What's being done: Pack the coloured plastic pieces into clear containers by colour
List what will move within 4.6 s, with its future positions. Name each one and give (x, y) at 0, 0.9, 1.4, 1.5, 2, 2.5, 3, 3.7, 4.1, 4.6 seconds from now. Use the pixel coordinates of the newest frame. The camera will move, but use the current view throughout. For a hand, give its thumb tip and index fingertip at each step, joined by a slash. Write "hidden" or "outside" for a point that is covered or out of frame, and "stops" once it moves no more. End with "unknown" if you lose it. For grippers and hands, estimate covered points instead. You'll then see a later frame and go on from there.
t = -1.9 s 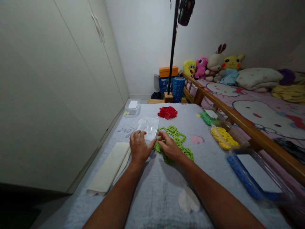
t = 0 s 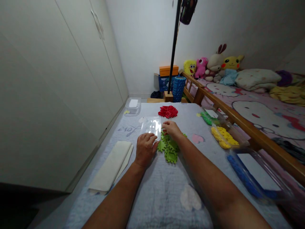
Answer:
left hand: (157, 141)/(158, 138) (157, 142)/(158, 139) (155, 139)/(154, 137) (154, 139)/(153, 137) (155, 140)/(155, 138) (156, 141)/(155, 142) stops
right hand: (161, 126)/(162, 126) (159, 118)/(160, 116) (160, 124)/(158, 114) (160, 124)/(159, 114) (157, 132)/(157, 125) (158, 134)/(159, 126) (157, 136)/(158, 127) (156, 134)/(156, 128) (155, 135)/(157, 129) (155, 136)/(156, 130)

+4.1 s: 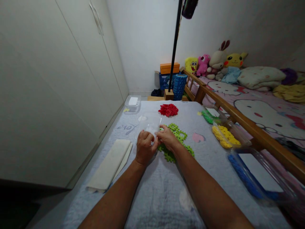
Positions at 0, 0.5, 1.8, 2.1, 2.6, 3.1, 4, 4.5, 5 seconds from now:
light green toothed plastic piece: hidden hidden hidden hidden hidden (170, 135) (168, 133) (166, 124) (154, 137)
left hand: (156, 138)/(155, 142) (155, 137)/(154, 143) (133, 130)/(129, 125) (141, 130)/(139, 126) (146, 133)/(145, 129) (143, 133)/(143, 128) stops
right hand: (154, 133)/(156, 127) (155, 135)/(155, 128) (155, 132)/(155, 129) (158, 129)/(159, 126) (165, 131)/(163, 124) (169, 138)/(167, 131) (170, 132)/(169, 132) (165, 124)/(164, 126) (158, 130)/(154, 128)

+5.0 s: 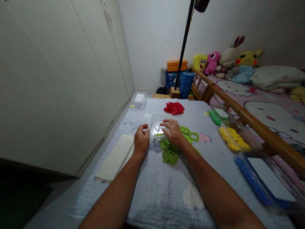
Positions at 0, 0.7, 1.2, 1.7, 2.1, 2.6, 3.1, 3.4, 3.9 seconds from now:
light green toothed window piece: hidden (171, 136) (173, 128) (161, 128) (157, 133) stops
light green solid toothed square: (176, 147) (176, 147) (176, 147) (176, 147) (176, 147) (176, 145) (169, 128) (158, 130) (158, 130)
left hand: (148, 129)/(148, 126) (158, 138)/(159, 136) (159, 138)/(158, 134) (147, 129)/(146, 125) (148, 129)/(147, 126) (149, 130)/(148, 126) (146, 130)/(147, 126) stops
right hand: (163, 128)/(160, 125) (172, 136)/(171, 134) (173, 125)/(175, 125) (165, 125)/(162, 122) (171, 124)/(169, 122) (177, 149)/(175, 142) (172, 126)/(170, 124) (166, 126)/(164, 122) (168, 144)/(168, 139)

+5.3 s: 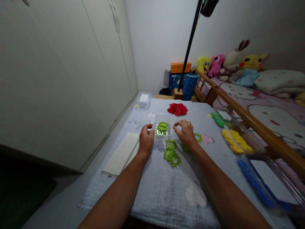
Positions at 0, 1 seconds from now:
right hand: (174, 127)/(173, 127) (182, 137)/(180, 137)

